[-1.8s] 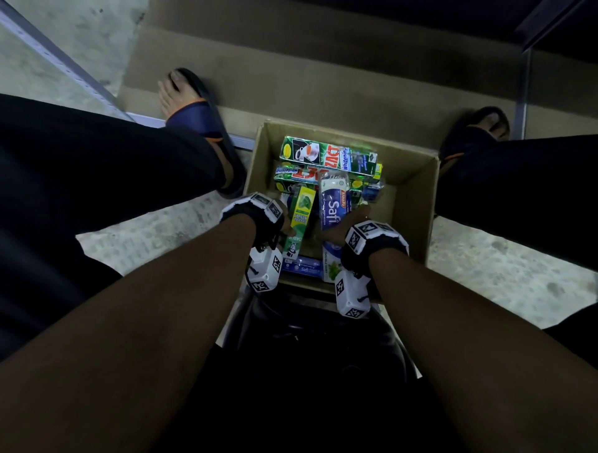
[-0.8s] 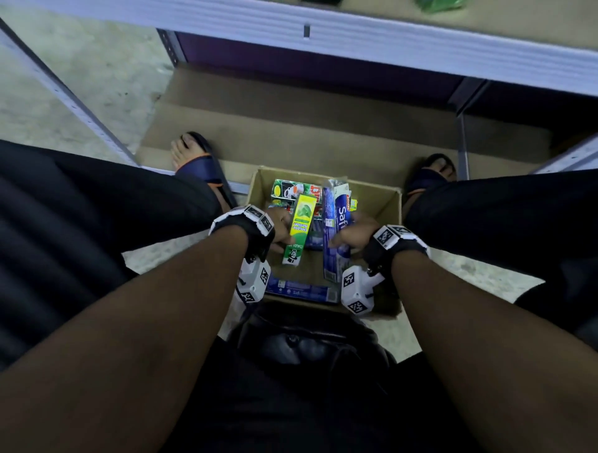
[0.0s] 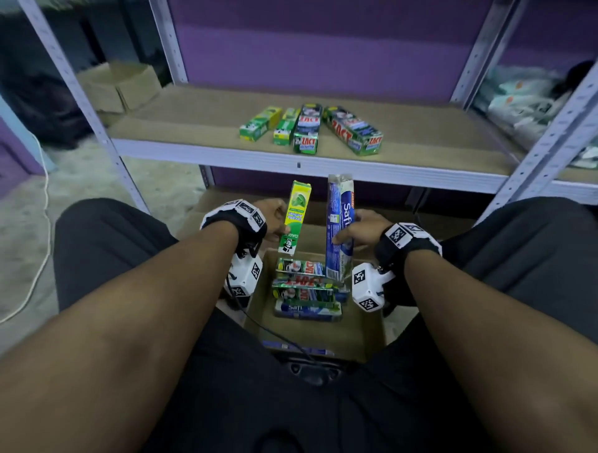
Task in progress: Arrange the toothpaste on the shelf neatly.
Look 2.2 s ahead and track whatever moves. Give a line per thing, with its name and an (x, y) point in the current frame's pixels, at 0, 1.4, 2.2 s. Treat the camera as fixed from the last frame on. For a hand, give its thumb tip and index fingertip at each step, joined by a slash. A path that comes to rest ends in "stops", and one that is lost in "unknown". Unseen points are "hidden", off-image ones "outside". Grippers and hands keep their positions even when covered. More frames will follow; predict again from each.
green and yellow Darlie toothpaste box: (294, 218) (277, 115) (275, 113)
blue and white Safi toothpaste box: (340, 226) (330, 121) (333, 113)
left hand: (288, 231)/(287, 219) (275, 109)/(278, 104) (286, 106)/(281, 100)
right hand: (334, 244)/(336, 233) (316, 107)/(328, 95) (337, 105)/(335, 103)

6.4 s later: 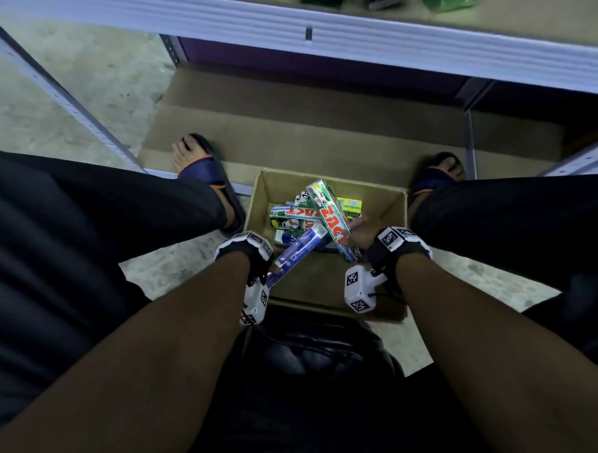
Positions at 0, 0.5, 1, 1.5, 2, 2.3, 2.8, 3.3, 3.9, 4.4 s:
slim blue Safi toothpaste box: (296, 253) (294, 249) (293, 245) (292, 247) (293, 246) (294, 233) (293, 208) (287, 155) outside outside
green Zact toothpaste box: (334, 219) (336, 234) (330, 246) (325, 255) (327, 252) (329, 238) (340, 210) (347, 162) outside outside
right hand: (338, 241)/(342, 234) (345, 253)/(347, 245) (329, 268)/(334, 257) (320, 269)/(333, 254) (313, 254)/(329, 237) (315, 244)/(330, 230) (322, 223)/(337, 206) (322, 176)/(343, 157) outside outside

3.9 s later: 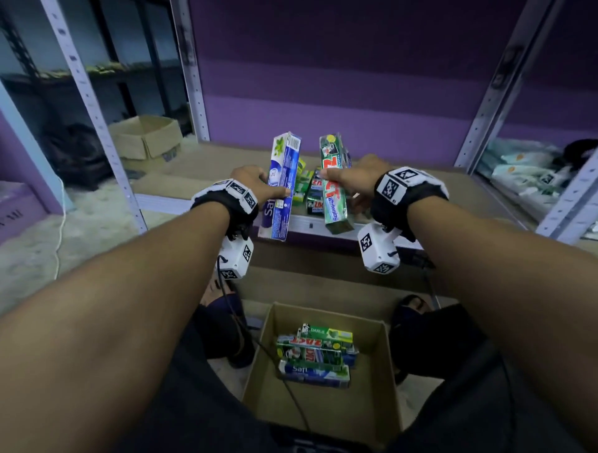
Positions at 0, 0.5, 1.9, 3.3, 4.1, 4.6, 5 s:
slim blue Safi toothpaste box: (280, 186) (270, 167) (264, 174) (264, 174) hidden hidden hidden
green Zact toothpaste box: (335, 182) (313, 170) (301, 172) (301, 172) hidden hidden hidden
green and black Zact toothpaste box: (310, 346) (310, 346) (310, 346) (310, 346) (310, 346) (307, 350) (321, 356)
left hand: (290, 191)/(273, 193) (276, 165)/(262, 162) (285, 155)/(280, 150) (301, 303)/(305, 310) (296, 356)/(295, 357) (296, 362)/(294, 365) (288, 366)/(285, 367)
right hand: (318, 173)/(338, 187) (299, 163)/(319, 159) (326, 160)/(324, 155) (353, 320)/(347, 315) (331, 358)/(328, 341) (327, 356)/(324, 340) (345, 368)/(339, 355)

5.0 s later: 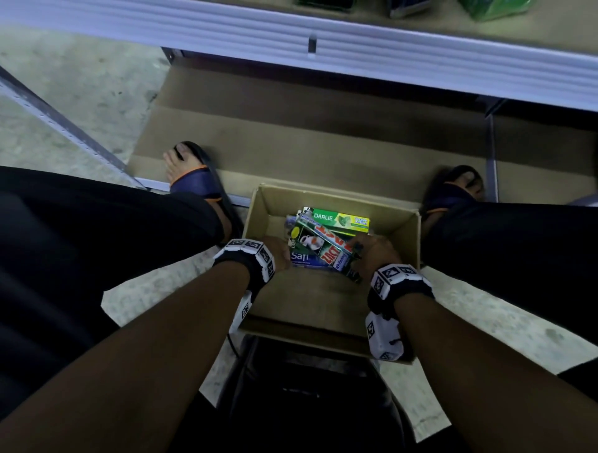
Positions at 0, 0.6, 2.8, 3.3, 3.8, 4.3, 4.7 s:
green and black Zact toothpaste box: (326, 246) (353, 254) (334, 266) (335, 267) (343, 248) (352, 223) (375, 198)
green and yellow Darlie toothpaste box: hidden (318, 246) (298, 265) (294, 264) (298, 245) (297, 219) (289, 188)
left hand: (285, 260)/(282, 258) (301, 260)/(309, 236) (293, 275)/(285, 256) (293, 282)/(286, 255) (297, 266)/(289, 237) (295, 246)/(286, 214) (292, 220)/(270, 183)
right hand: (355, 266)/(350, 248) (363, 286)/(367, 269) (326, 283)/(348, 271) (319, 269)/(350, 256) (327, 260)/(348, 242) (337, 241)/(355, 217) (343, 215)/(372, 174)

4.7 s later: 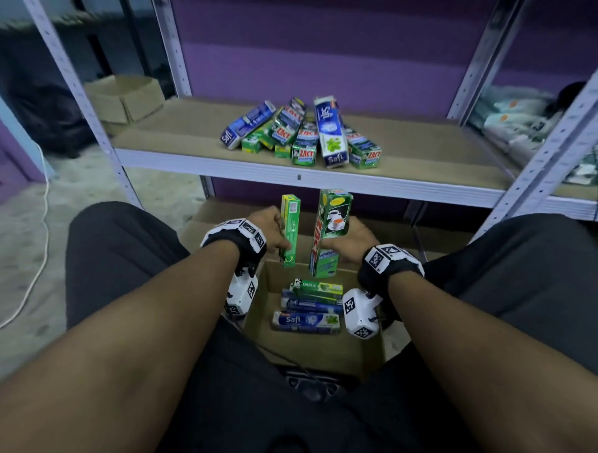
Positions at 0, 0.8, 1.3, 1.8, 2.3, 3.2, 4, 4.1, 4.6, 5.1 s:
green and black Zact toothpaste box: (330, 232) (337, 97) (315, 109) (313, 112) (314, 112) (314, 112) hidden hidden hidden hidden
green and yellow Darlie toothpaste box: (290, 231) (263, 88) (265, 112) (267, 112) (266, 112) (264, 113) hidden hidden hidden hidden
left hand: (291, 248)/(281, 228) (273, 100)/(251, 97) (268, 115)/(260, 102) (273, 108)/(266, 106) (294, 102)/(290, 96) (312, 210)/(308, 208) (297, 290)/(302, 275) (298, 294)/(302, 279) (304, 297)/(307, 278) (301, 297)/(305, 284)
right hand: (317, 243)/(330, 228) (316, 91)/(342, 103) (293, 106)/(317, 115) (314, 104)/(328, 111) (350, 114)/(345, 107) (343, 232)/(338, 226) (322, 313)/(328, 299) (319, 316)/(325, 301) (315, 329)/(316, 308) (318, 336)/(312, 312)

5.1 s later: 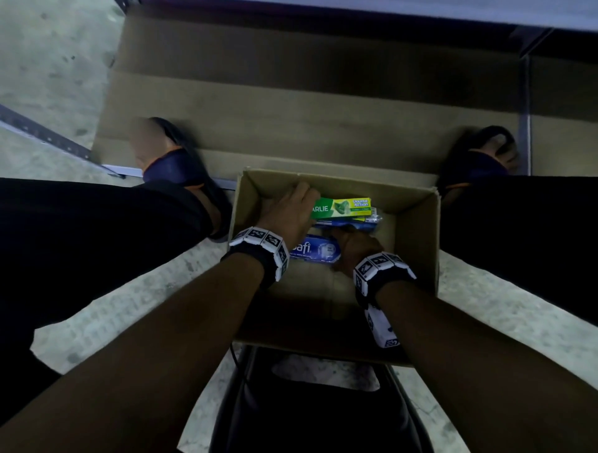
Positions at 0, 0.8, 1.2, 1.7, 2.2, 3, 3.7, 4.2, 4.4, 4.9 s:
green and yellow Darlie toothpaste box: (335, 207) (318, 216) (302, 229) (300, 239) (300, 242) (297, 242) (299, 233) (300, 213) (296, 204) outside
blue and white Safi toothpaste box: (318, 249) (330, 270) (337, 275) (336, 255) (335, 245) (323, 247) (333, 240) (358, 225) (371, 221) outside
left hand: (310, 222)/(316, 200) (294, 231)/(295, 213) (288, 257)/(282, 240) (292, 262)/(286, 247) (299, 268)/(291, 249) (299, 258)/(293, 242) (301, 256)/(293, 240) (305, 240)/(287, 212) (303, 235)/(279, 203) (336, 3)/outside
right hand: (335, 269)/(327, 230) (351, 277)/(345, 252) (354, 295)/(355, 277) (348, 281)/(353, 265) (340, 275)/(346, 254) (320, 257)/(327, 242) (331, 252)/(337, 233) (354, 243)/(366, 215) (366, 246)/(379, 206) outside

